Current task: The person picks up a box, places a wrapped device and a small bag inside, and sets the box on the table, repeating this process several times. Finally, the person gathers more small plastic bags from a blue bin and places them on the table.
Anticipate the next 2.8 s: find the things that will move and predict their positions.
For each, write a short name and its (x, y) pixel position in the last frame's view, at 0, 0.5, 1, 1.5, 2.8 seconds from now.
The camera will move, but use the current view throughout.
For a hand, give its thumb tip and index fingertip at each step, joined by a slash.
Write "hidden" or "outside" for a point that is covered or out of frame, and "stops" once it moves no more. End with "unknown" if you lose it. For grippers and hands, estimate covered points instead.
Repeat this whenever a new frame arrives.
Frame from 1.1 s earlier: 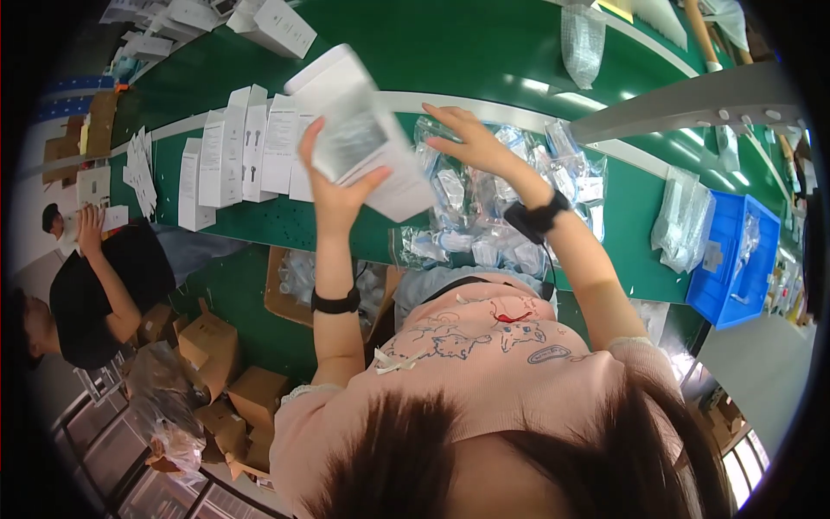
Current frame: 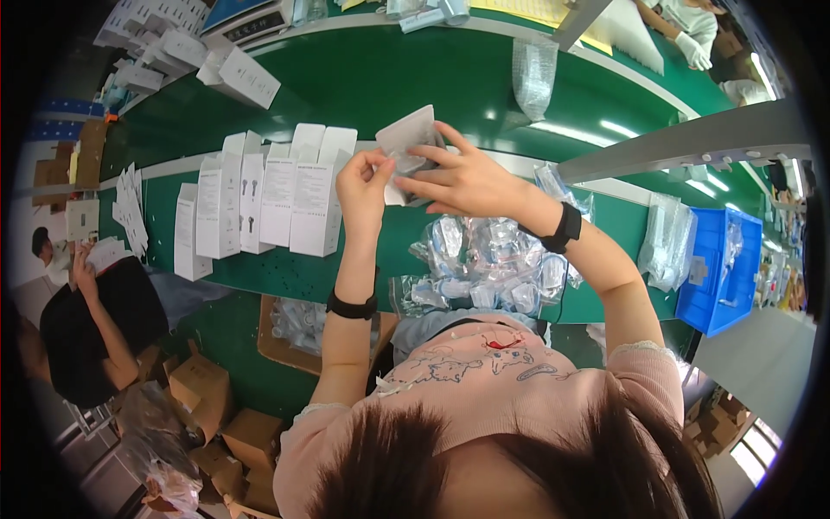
white cardboard box: (407, 156) (428, 156) (415, 26) (393, 38) (393, 38)
white cardboard box: (319, 199) (319, 199) (374, 193) (404, 112) (450, 169)
bubble-wrapped device: (533, 77) (533, 77) (533, 77) (503, 76) (445, 168)
small plastic accessory bag: (409, 163) (430, 147) (417, 20) (393, 25) hidden
left hand: (394, 161)/(389, 164) (342, 181)/(320, 150) (374, 215)/(339, 178) (418, 181)/(386, 131) (429, 185)/(418, 176)
right hand: (440, 202)/(422, 186) (441, 198)/(440, 129) (424, 69)/(448, 13) (512, 55)/(527, 40) (515, 167)/(529, 144)

